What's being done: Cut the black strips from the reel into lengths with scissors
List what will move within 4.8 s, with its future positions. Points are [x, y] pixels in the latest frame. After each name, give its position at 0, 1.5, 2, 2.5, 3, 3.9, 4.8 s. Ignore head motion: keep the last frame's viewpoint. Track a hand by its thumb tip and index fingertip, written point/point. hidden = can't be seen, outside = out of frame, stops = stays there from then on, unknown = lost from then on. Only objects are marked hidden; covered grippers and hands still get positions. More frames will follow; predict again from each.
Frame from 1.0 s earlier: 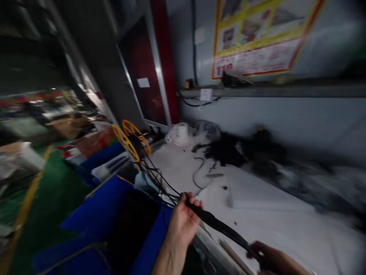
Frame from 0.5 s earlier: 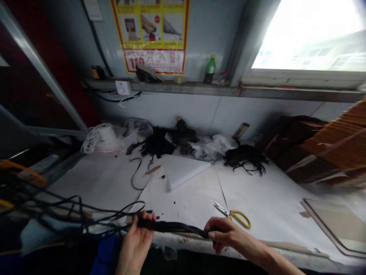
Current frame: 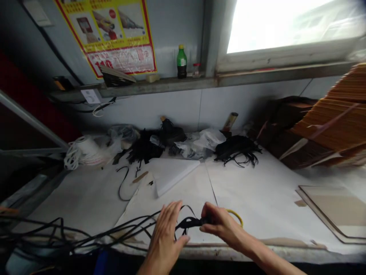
bundle of long black strips: [189, 223] [138, 222] [197, 207] [191, 216] [196, 216] [205, 205] [203, 198]
left hand: [181, 237]/[182, 214] [186, 202]/[189, 213] [203, 198]/[205, 206] [208, 195]/[210, 211] [209, 195]/[213, 212] [195, 210]/[196, 213] [206, 201]/[206, 208]
right hand: [203, 232]/[205, 223] [186, 200]/[193, 210] [199, 195]/[206, 203] [205, 192]/[209, 202] [209, 188]/[214, 198] [232, 183]/[235, 192] [211, 199]/[208, 199]

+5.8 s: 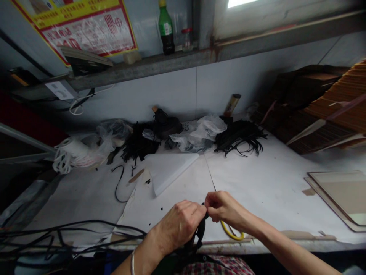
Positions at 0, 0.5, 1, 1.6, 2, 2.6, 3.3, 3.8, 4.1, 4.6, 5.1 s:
bundle of long black strips: [201, 228] [197, 227] [194, 226] [194, 215] [199, 203] [188, 200] [198, 188] [200, 181] [215, 170] [233, 145] [284, 220]
left hand: [200, 218]/[206, 218] [197, 214]/[201, 218] [195, 215]/[203, 213] [193, 202]/[197, 201] [194, 202]/[200, 202] [191, 185]/[193, 185] [202, 173]/[201, 176] [216, 164]/[208, 149] [248, 150]/[235, 128] [215, 152]/[215, 145] outside
right hand: [212, 213]/[208, 213] [211, 212]/[207, 214] [210, 209]/[206, 209] [206, 203]/[203, 203] [206, 199]/[204, 200] [202, 190]/[202, 191] [201, 172]/[202, 172] [220, 152]/[226, 160] [278, 116]/[275, 131] outside outside

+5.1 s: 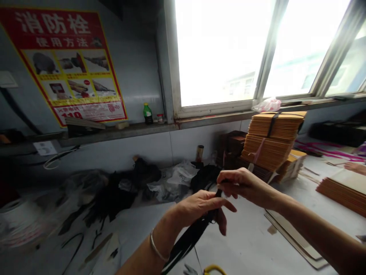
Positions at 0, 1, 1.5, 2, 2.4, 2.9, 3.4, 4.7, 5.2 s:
bundle of long black strips: [194, 231] [189, 240] [165, 251] [161, 262] [170, 245] [181, 244] [186, 241] [177, 257] [183, 242]
left hand: [225, 197]/[234, 208] outside outside outside [187, 227]/[196, 233] [166, 254]/[166, 271] [171, 250]/[171, 266] [171, 265]/[172, 272] [164, 251]/[164, 261]
right hand: [218, 187]/[222, 192] [229, 186]/[233, 192] [214, 190]/[220, 194] [201, 195]/[208, 200] [188, 201]/[196, 207] [215, 210]/[220, 216] [210, 215]/[215, 220] unknown

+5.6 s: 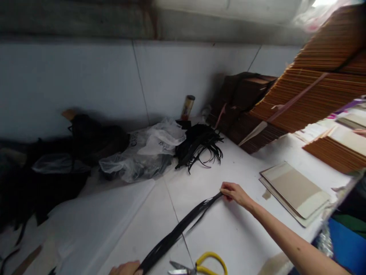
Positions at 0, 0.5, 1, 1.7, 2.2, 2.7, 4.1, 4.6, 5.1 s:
bundle of long black strips: [174, 233] [201, 210] [216, 198] outside hidden hidden hidden hidden hidden
yellow-handled scissors: [200, 267] [200, 267] [200, 267] [200, 267] [200, 267] [200, 267] [200, 267] [200, 267] outside
short black strip: hidden [211, 166] [233, 173] [260, 272] hidden hidden hidden hidden hidden
left hand: [139, 270]/outside [206, 165]/[210, 167] [232, 176]/[231, 178] [281, 235]/[264, 233] unknown
right hand: [220, 191]/[223, 194] [226, 190]/[228, 195] [238, 180]/[240, 181] [278, 233]/[268, 220] unknown

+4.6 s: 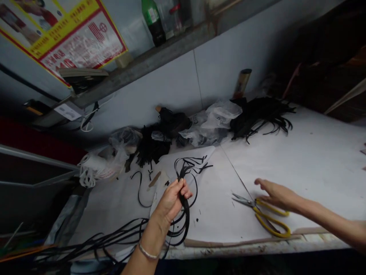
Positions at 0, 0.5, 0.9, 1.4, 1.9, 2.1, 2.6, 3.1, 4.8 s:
yellow-handled scissors: [263, 212] [248, 213] [231, 213] [221, 213] [219, 214] [219, 215] [232, 215] [202, 234] [167, 249]
left hand: [186, 179]/[184, 186] [190, 175]/[190, 183] [195, 176]/[197, 185] [196, 178]/[195, 185] [195, 182]/[193, 186] [195, 183]/[194, 187] [192, 179]/[191, 184] [174, 177]/[178, 179] unknown

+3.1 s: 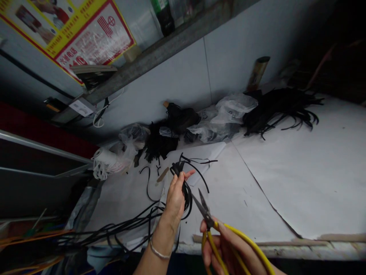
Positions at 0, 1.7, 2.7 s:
bundle of long black strips: [186, 195] hidden [166, 204]
yellow-handled scissors: [214, 233] [175, 245] [182, 236]
right hand: [217, 219]/[200, 228] [180, 228]/[163, 244] [186, 228]/[175, 234]

